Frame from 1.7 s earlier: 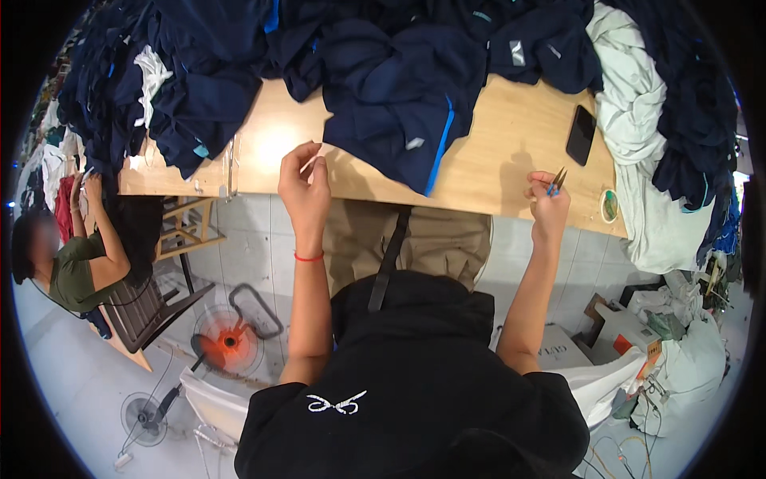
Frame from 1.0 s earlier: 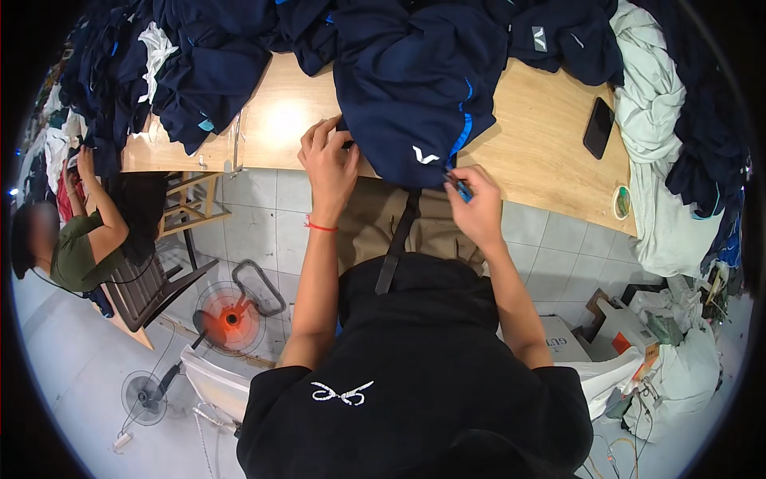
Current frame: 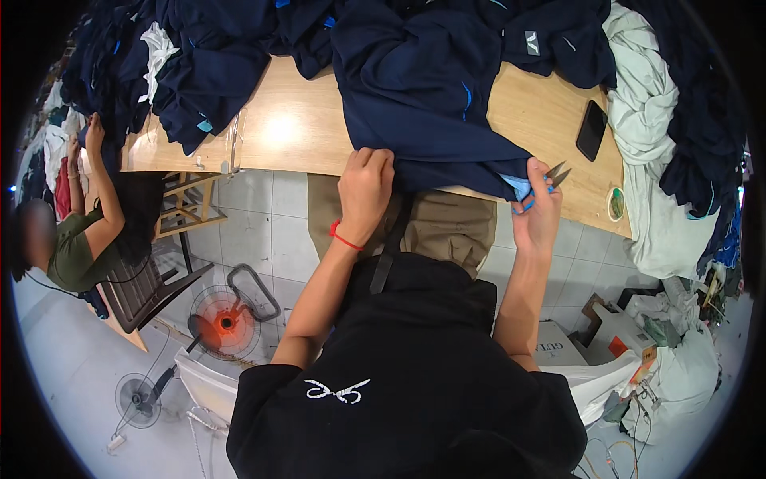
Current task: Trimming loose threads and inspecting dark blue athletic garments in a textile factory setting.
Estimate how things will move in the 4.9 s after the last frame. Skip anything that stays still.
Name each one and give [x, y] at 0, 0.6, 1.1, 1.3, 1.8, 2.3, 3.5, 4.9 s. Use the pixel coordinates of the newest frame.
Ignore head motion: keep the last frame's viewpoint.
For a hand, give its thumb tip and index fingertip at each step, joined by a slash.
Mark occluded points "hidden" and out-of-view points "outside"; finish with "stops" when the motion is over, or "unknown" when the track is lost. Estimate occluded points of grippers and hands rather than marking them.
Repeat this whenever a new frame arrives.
blue-handled thread snips: [548, 184] [559, 171] [555, 175] [547, 176] [526, 171] [546, 177] [539, 139] [527, 194]
navy shorts with blue stripes: [419, 108] [418, 121] [419, 128] [421, 124] [415, 98] [412, 106] [383, 94] [426, 149]
left hand: [390, 163]/[386, 154] [337, 152]/[352, 167] [355, 191]/[357, 197] [301, 166]/[317, 148] [282, 164]/[307, 135] [309, 168]/[295, 136] [359, 156]/[341, 119] [356, 177]/[354, 161]
right hand: [534, 159]/[533, 167] [548, 151]/[544, 161] [547, 159]/[532, 135] [529, 165]/[519, 133] [519, 170]/[502, 124] [532, 174]/[536, 134] [520, 126]/[515, 117] [516, 178]/[520, 175]

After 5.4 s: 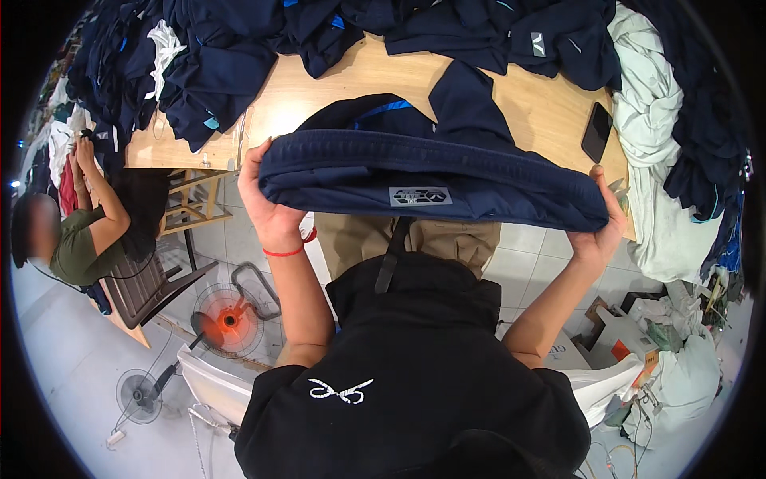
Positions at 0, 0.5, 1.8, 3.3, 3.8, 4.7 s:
blue-handled thread snips: [569, 192] [609, 188] [599, 195] [660, 147] [531, 139] [702, 137]
navy shorts with blue stripes: [431, 156] [429, 155] [441, 147] hidden [660, 82] [645, 66]
left hand: [264, 145]/[279, 138] [259, 141]/[271, 137] [268, 147]/[288, 128] [288, 148]/[289, 132] [338, 157]/[338, 139] [435, 163]/[426, 119]
right hand: [603, 182]/[598, 167] [602, 176]/[597, 166] [584, 187]/[586, 171] [653, 134]/[650, 136] [525, 129]/[522, 134] [693, 113]/[692, 117]

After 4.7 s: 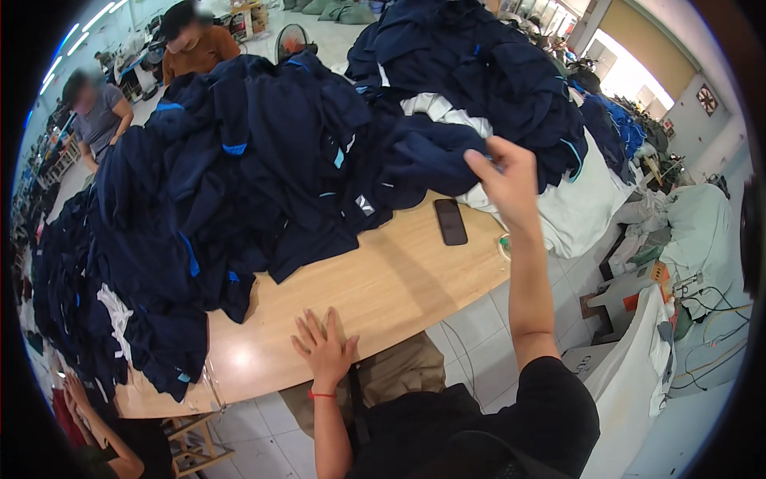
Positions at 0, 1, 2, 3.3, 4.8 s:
blue-handled thread snips: [492, 160] hidden hidden [442, 257] [457, 267]
navy shorts with blue stripes: [431, 156] [582, 45] hidden hidden hidden
navy shorts with white stripes: [377, 198] [377, 198] [382, 189] [319, 294] [323, 333]
right hand: [473, 156]/[476, 157] [613, 69]/[616, 79] [384, 223]/[390, 224] [423, 254]/[424, 253] [439, 275]/[428, 264]

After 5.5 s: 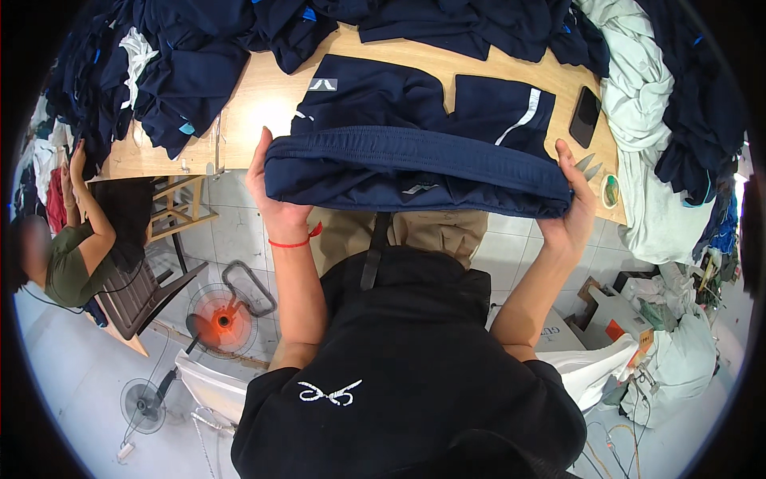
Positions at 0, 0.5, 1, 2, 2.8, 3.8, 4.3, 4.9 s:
blue-handled thread snips: [583, 170] [510, 154] [451, 119] [576, 175] [483, 153] [487, 150] [489, 160] [535, 162]
navy shorts with white stripes: [416, 138] [419, 126] [412, 122] [432, 128] [421, 119] [418, 117] [423, 122] [424, 131]
left hand: [259, 137]/[288, 130] [341, 124]/[344, 139] [339, 121]/[339, 139] [310, 158]/[394, 109] [432, 172]/[420, 168] [330, 139]/[336, 154] [376, 154]/[360, 160] [337, 149]/[340, 119]
right hand: [566, 159]/[558, 142] [497, 135]/[497, 131] [432, 108]/[440, 102] [557, 151]/[558, 162] [446, 142]/[444, 140] [466, 135]/[460, 134] [462, 153]/[462, 145] [519, 151]/[514, 157]

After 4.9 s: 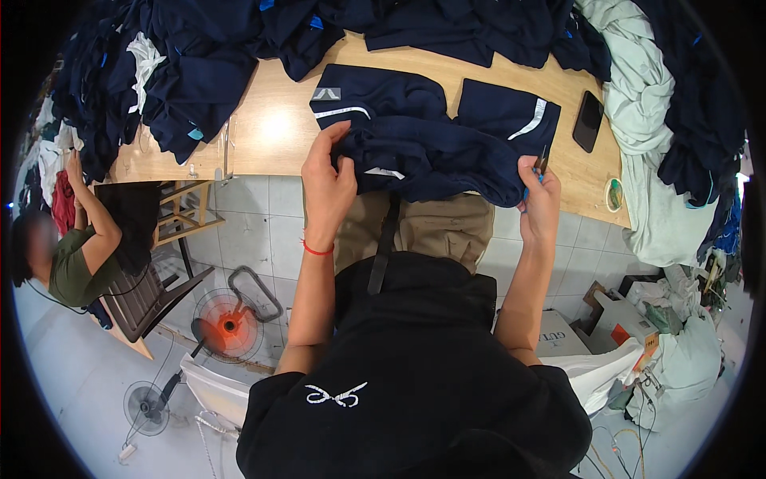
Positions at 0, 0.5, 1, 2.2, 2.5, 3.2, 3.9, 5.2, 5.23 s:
blue-handled thread snips: [540, 168] [537, 168] [537, 164] [600, 178] [533, 184] [520, 183] [540, 171] [527, 162] [522, 162]
navy shorts with white stripes: [431, 138] [438, 135] [429, 136] [428, 118] [418, 112] [437, 124] [443, 143] [391, 125] [391, 125]
left hand: [345, 156]/[348, 126] [411, 154]/[424, 112] [370, 160]/[356, 116] [310, 146]/[287, 129] [362, 169]/[361, 145] [414, 178]/[416, 160] [387, 151]/[387, 165] [416, 171]/[411, 159] [428, 174]/[421, 161]
right hand: [523, 157]/[520, 163] [509, 157]/[514, 149] [508, 155]/[516, 147] [584, 159]/[595, 138] [504, 167]/[507, 162] [495, 156]/[495, 165] [512, 147]/[508, 151] [512, 148]/[503, 147] [509, 147]/[500, 147]

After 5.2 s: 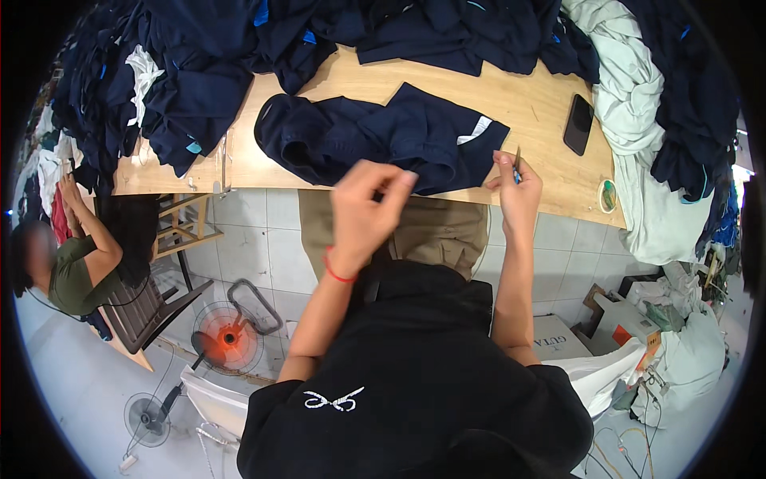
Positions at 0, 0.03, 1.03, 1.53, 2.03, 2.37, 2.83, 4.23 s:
blue-handled thread snips: [517, 169] [512, 168] [508, 163] [621, 196] [463, 164] [465, 147] [487, 156] [496, 147]
navy shorts with white stripes: [383, 138] [383, 138] [363, 165] [407, 138] [370, 107] [368, 112] [379, 118] [364, 136]
left hand: [407, 181]/[402, 170] [419, 184]/[412, 171] [318, 211]/[279, 147] [324, 179]/[281, 104] [433, 174]/[422, 145] [384, 140]/[389, 131] [323, 170]/[313, 162] [319, 182]/[330, 148]
right hand: [502, 155]/[493, 155] [499, 155]/[490, 155] [488, 153]/[495, 155] [612, 167]/[617, 167] [435, 160]/[430, 148] [429, 149]/[442, 118] [480, 149]/[478, 137] [465, 145]/[473, 136]

